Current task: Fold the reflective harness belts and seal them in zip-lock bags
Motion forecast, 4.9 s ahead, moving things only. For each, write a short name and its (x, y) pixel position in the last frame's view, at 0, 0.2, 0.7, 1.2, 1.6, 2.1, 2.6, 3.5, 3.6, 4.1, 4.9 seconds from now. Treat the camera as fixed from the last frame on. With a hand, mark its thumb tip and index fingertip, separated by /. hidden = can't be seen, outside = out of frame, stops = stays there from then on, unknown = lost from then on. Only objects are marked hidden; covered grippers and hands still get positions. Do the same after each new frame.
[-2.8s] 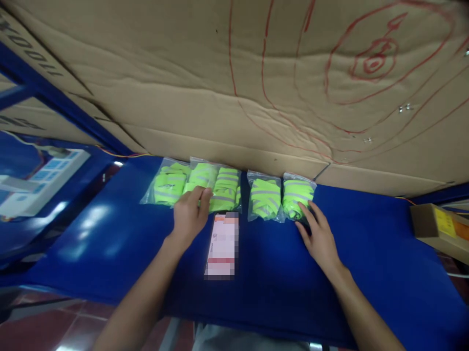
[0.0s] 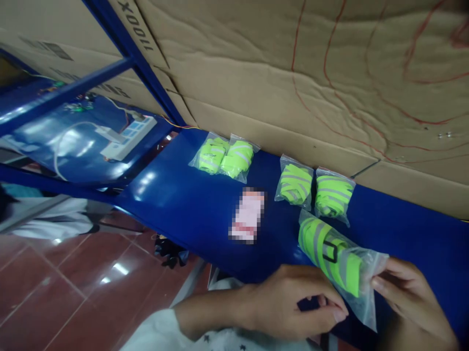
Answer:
neon reflective harness belt: (331, 255) (318, 250) (320, 246) (310, 244) (313, 241) (315, 239) (314, 242) (323, 257) (320, 258) (317, 263) (328, 261)
clear zip-lock bag: (340, 261) (322, 255) (322, 251) (312, 249) (315, 247) (316, 244) (315, 245) (329, 260) (325, 260) stops
left hand: (344, 320)/(348, 321) (342, 311)/(326, 303) (331, 298)/(318, 290) (331, 306)/(332, 303) (339, 299)/(340, 298) (334, 292)/(339, 289) (333, 297)/(334, 303) (308, 275)/(310, 239) (308, 274)/(311, 242) (309, 274)/(316, 268) (294, 261)/(318, 263)
right hand: (365, 277)/(362, 278) (338, 296)/(336, 294) (328, 291)/(331, 290) (330, 302)/(336, 293) (330, 300)/(335, 286) (332, 291)/(333, 282) (332, 286)/(339, 291) (360, 266)/(353, 256) (354, 268)/(346, 254) (340, 271)/(334, 250) (338, 275)/(336, 249)

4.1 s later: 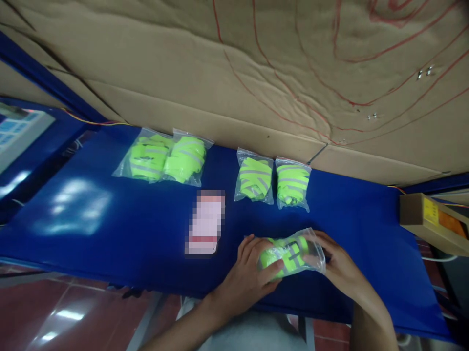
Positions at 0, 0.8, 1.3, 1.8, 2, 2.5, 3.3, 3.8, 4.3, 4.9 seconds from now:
neon reflective harness belt: (283, 257) (292, 254) (328, 238) (308, 247) (295, 258) (294, 245) (278, 259) (281, 253) (278, 255) (320, 313)
clear zip-lock bag: (291, 255) (289, 254) (133, 202) (136, 211) stops
left hand: (276, 272)/(280, 265) (261, 262)/(281, 260) (144, 213)/(106, 191) (156, 227)/(118, 209) (253, 249)/(263, 231) (274, 260)/(267, 231) (255, 275)/(253, 247) (234, 279)/(234, 252) unknown
right hand: (303, 260)/(297, 239) (301, 267)/(299, 238) (335, 249)/(340, 240) (316, 264)/(313, 252) (313, 272)/(304, 263) (327, 249)/(330, 239) (310, 269)/(305, 245) (329, 240)/(334, 217) (353, 240)/(358, 227) (440, 294)/(412, 281)

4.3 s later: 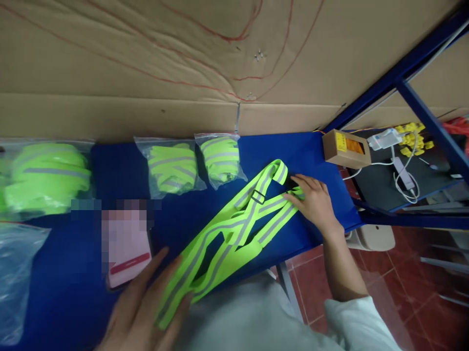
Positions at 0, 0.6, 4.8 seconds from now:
neon reflective harness belt: (231, 234) (239, 281) hidden
right hand: (289, 190)/(292, 178) (326, 212)/(313, 209) unknown

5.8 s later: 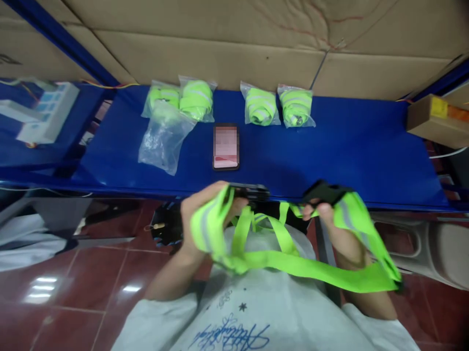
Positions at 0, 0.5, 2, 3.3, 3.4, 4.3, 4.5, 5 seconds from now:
neon reflective harness belt: (282, 255) (286, 215) (308, 208) (316, 153) (308, 148) (299, 155) stops
left hand: (245, 201)/(240, 196) (268, 205)/(267, 198) (306, 209)/(304, 130) (332, 170)/(348, 141) (361, 170)/(376, 141) (358, 169)/(364, 157) (355, 169)/(362, 156) (352, 167)/(357, 152)

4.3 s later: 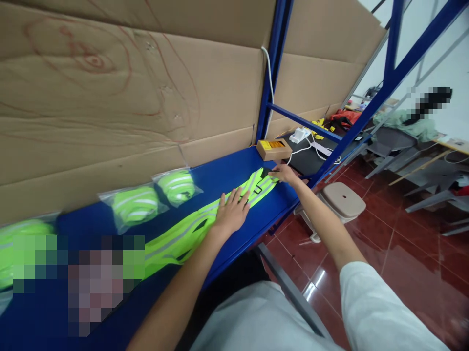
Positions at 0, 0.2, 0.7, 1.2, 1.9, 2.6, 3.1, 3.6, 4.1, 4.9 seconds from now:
left hand: (250, 204)/(249, 192) (248, 205)/(248, 192) (245, 205)/(243, 192) (247, 208)/(247, 196) (248, 207)/(246, 198) (247, 209)/(244, 195) (248, 209)/(243, 195) (247, 209)/(242, 195) (246, 212)/(241, 196) (240, 208)/(233, 195)
right hand: (269, 171)/(272, 172) (267, 172)/(270, 171) (269, 169)/(272, 170) (269, 168)/(272, 168) (261, 182)/(262, 180) (263, 175)/(267, 174) (262, 179)/(260, 176) (255, 185)/(256, 181) (250, 186)/(247, 183) (240, 191)/(246, 182)

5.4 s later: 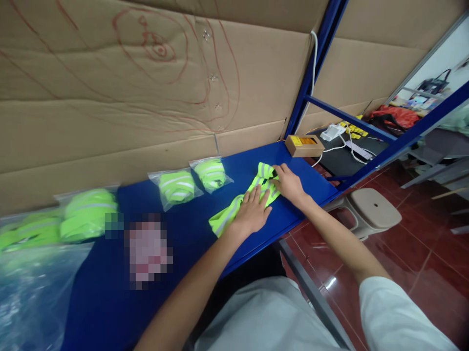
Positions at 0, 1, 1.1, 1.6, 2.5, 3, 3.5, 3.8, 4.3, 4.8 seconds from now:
neon reflective harness belt: (243, 200) (250, 196) (251, 193) (249, 190) (255, 188) (257, 191) (253, 192) (258, 197) (247, 226) (219, 215)
clear zip-lock bag: (38, 292) (38, 292) (38, 292) (38, 292) (38, 292) (38, 292) (38, 292) (38, 292) (38, 292) (59, 281)
left hand: (269, 206)/(268, 191) (267, 204)/(261, 189) (267, 203)/(260, 189) (265, 204)/(259, 191) (263, 208)/(255, 192) (258, 201)/(259, 201) (255, 193)/(253, 183) (260, 198)/(260, 187) (235, 236)/(232, 205) (72, 295)/outside
right hand: (272, 181)/(270, 170) (266, 185)/(269, 176) (267, 183)/(269, 172) (264, 193)/(254, 182) (264, 184)/(261, 180) (265, 206)/(254, 195) (256, 198)/(254, 181) (258, 202)/(257, 192) (242, 235)/(234, 216) (215, 223)/(213, 199)

